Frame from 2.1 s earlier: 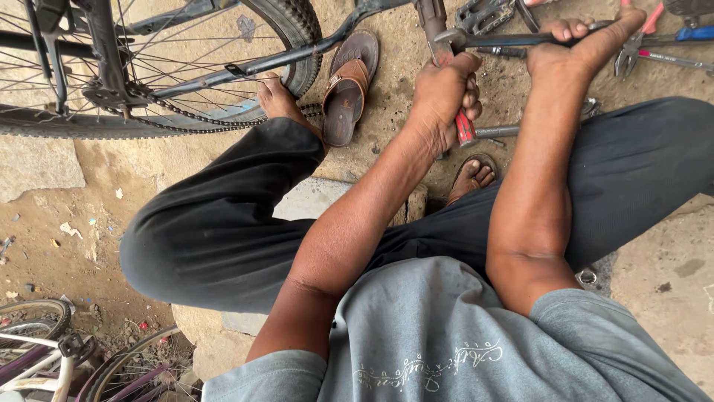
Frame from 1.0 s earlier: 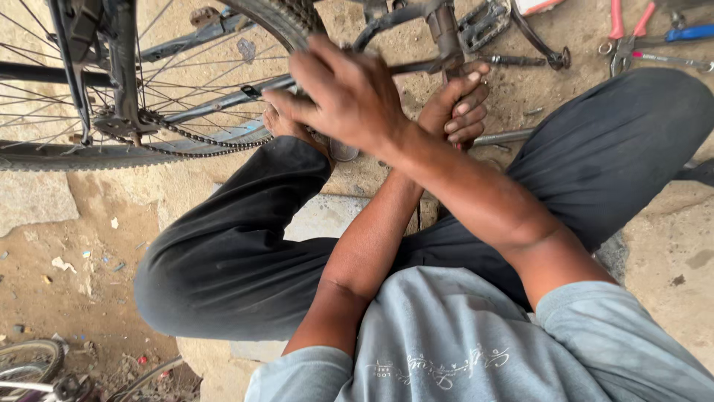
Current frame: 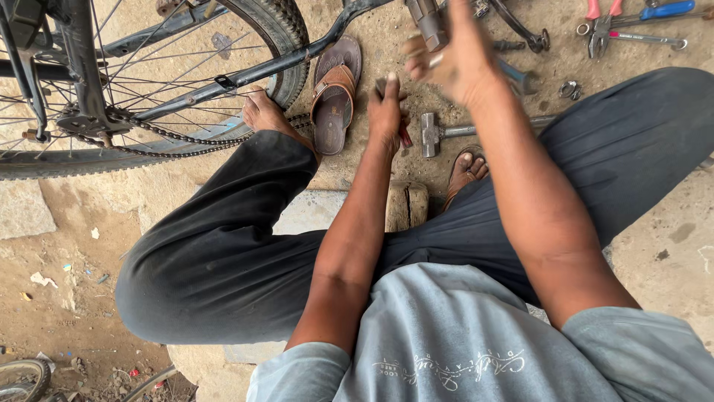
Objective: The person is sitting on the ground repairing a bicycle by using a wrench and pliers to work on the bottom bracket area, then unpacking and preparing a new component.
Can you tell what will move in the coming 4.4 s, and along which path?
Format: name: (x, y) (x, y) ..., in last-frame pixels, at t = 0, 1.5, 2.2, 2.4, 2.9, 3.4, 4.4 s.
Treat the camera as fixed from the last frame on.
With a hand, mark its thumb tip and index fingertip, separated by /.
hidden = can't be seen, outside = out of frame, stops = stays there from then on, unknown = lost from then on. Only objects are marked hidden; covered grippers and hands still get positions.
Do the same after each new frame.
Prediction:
red flat chisel: (403, 131) (415, 111) stops
left hand: (392, 76)/(393, 85) (389, 100)/(391, 103) (386, 103)/(389, 105) (387, 101)/(391, 104) (386, 103)/(389, 106) (385, 105)/(388, 108) (382, 54)/(390, 50)
right hand: outside/(446, 7) (432, 0)/(410, 22) (416, 11)/(405, 28) (413, 11)/(417, 19) (407, 10)/(411, 32) (406, 7)/(407, 27) (471, 60)/(479, 47)

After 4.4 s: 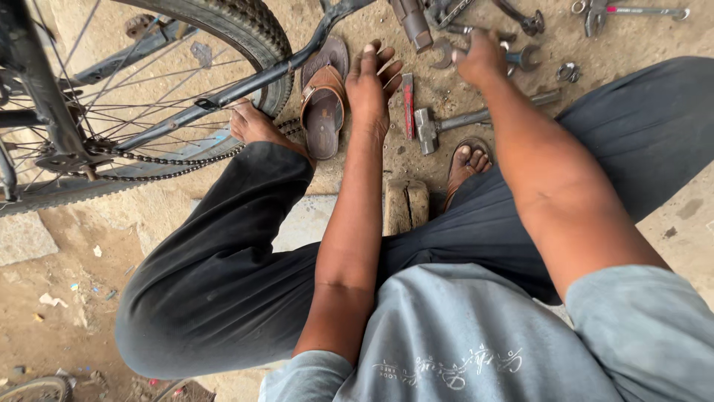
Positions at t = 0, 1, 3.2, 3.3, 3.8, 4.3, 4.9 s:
blue open-ended wrench: (491, 56) outside (473, 35) (490, 53) (465, 25) (466, 59) (469, 67)
red flat chisel: (408, 106) (367, 70) hidden hidden hidden hidden hidden
dark metal bottom bracket spindle: (413, 25) (413, 25) (413, 25) (413, 25) (407, 21) (442, 126) (462, 114)
small metal bearing cup: hidden hidden (394, 72) (373, 83) (355, 104) (368, 103) (362, 121)
left hand: (369, 55)/(377, 49) (371, 88)/(355, 75) (415, 81)/(399, 74) (396, 76)/(385, 84) (374, 92)/(367, 103) (386, 104)/(371, 105) (372, 132)/(359, 127)
right hand: (462, 52)/(470, 37) outside outside outside (412, 16)/(406, 36) (450, 46)/(441, 65) (452, 14)/outside

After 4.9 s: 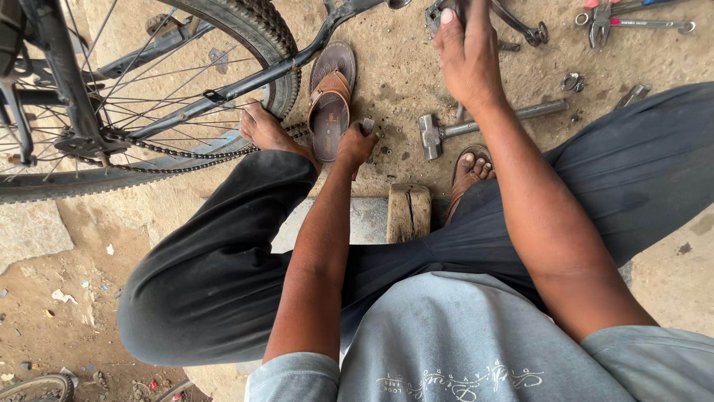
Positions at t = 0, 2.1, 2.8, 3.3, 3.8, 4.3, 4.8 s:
blue open-ended wrench: (463, 61) (452, 95) (496, 93) (504, 92) stops
small metal bearing cup: (367, 126) (371, 141) hidden hidden hidden (361, 28) (361, 28)
small white cardboard box: hidden hidden hidden hidden outside (393, 76) (383, 79)
left hand: (377, 136)/(364, 132) (374, 147)/(368, 141) outside/(418, 10) (423, 59)/(420, 51) (402, 71)/(406, 73) (371, 93)/(366, 95) (372, 89)/(360, 75)
right hand: (450, 15)/outside (448, 3)/(452, 15) (483, 70)/(491, 64) outside outside (398, 108)/(406, 44) (403, 100)/(406, 62)

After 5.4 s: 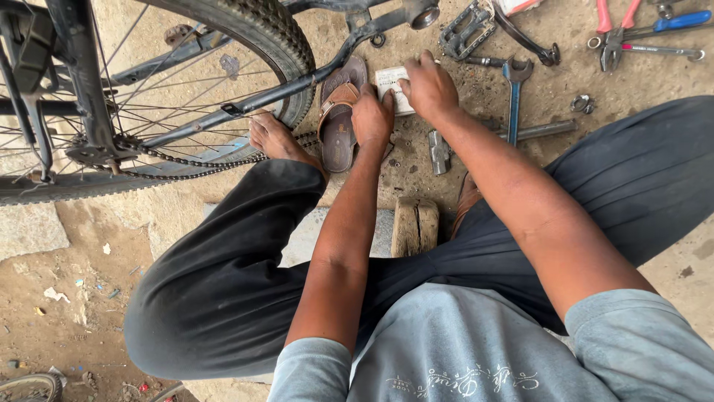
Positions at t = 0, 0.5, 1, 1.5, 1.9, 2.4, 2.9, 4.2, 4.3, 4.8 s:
small white cardboard box: (395, 89) (402, 98) (401, 100) (405, 98) (407, 102) (409, 106) (408, 107) (405, 114) (407, 116) (413, 113)
left hand: (391, 91)/(375, 94) (390, 85)/(386, 73) (363, 91)/(360, 92) (389, 96)/(374, 75) (390, 94)/(382, 87) (392, 94)/(381, 99) (400, 118)/(384, 118) (382, 121)/(376, 119) (366, 127)/(359, 125) (405, 126)/(397, 104)
right hand: (402, 83)/(413, 68) (412, 83)/(411, 73) (434, 77)/(437, 72) (405, 136)/(405, 108) (415, 131)/(406, 127) (423, 136)/(417, 135) (424, 153)/(416, 132) (405, 139)/(426, 95) (408, 146)/(430, 95) (406, 148)/(431, 88)

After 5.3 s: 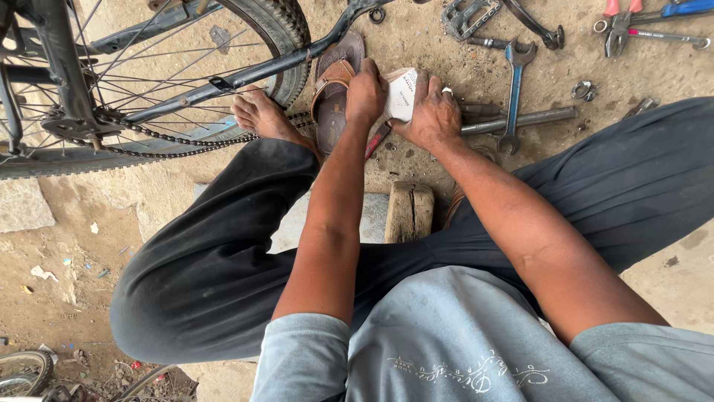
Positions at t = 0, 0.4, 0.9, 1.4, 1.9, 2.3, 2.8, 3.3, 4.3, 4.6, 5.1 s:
small white cardboard box: (402, 95) (399, 94) (398, 101) (399, 102) (407, 104) (409, 98) (399, 105) (401, 108) (395, 109) (396, 109) (430, 97)
left hand: (380, 77)/(374, 73) (379, 77)/(373, 68) (395, 105)/(380, 101) (396, 97)/(380, 85) (379, 85)/(381, 87) (385, 106)/(380, 113) (399, 132)/(374, 98) (400, 136)/(381, 86) (402, 134)/(386, 85) (404, 133)/(386, 83) (425, 128)/(417, 72)
right hand: (395, 129)/(428, 68) (393, 128)/(417, 66) (398, 111)/(405, 70) (396, 81)/(398, 79) (388, 76)/(389, 71) (397, 76)/(404, 68) (415, 132)/(401, 79) (401, 103)/(395, 74) (412, 137)/(392, 118) (410, 135)/(392, 119) (423, 106)/(442, 66)

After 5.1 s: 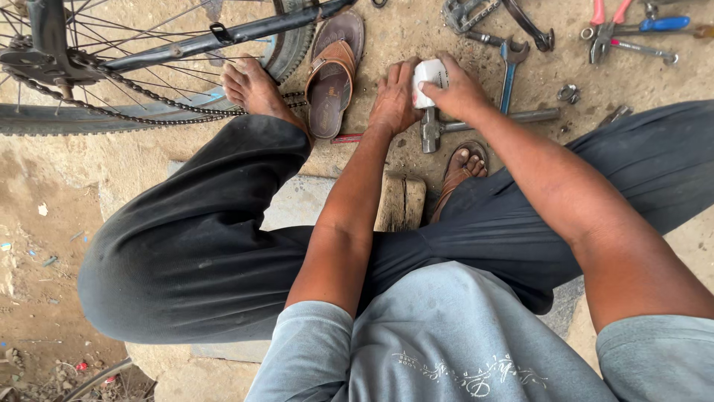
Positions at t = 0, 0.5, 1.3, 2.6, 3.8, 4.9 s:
small white cardboard box: (428, 83) (429, 85) (436, 85) (406, 93) (413, 89) (401, 94)
left hand: (420, 115)/(417, 57) (421, 115)/(423, 60) (427, 119)/(430, 65) (409, 130)/(383, 68) (413, 111)/(395, 69) (404, 127)/(390, 73)
right hand: (422, 91)/(441, 53) (437, 82)/(447, 52) (422, 77)/(451, 53) (407, 92)/(411, 79) (428, 65)/(434, 54) (398, 90)/(401, 64)

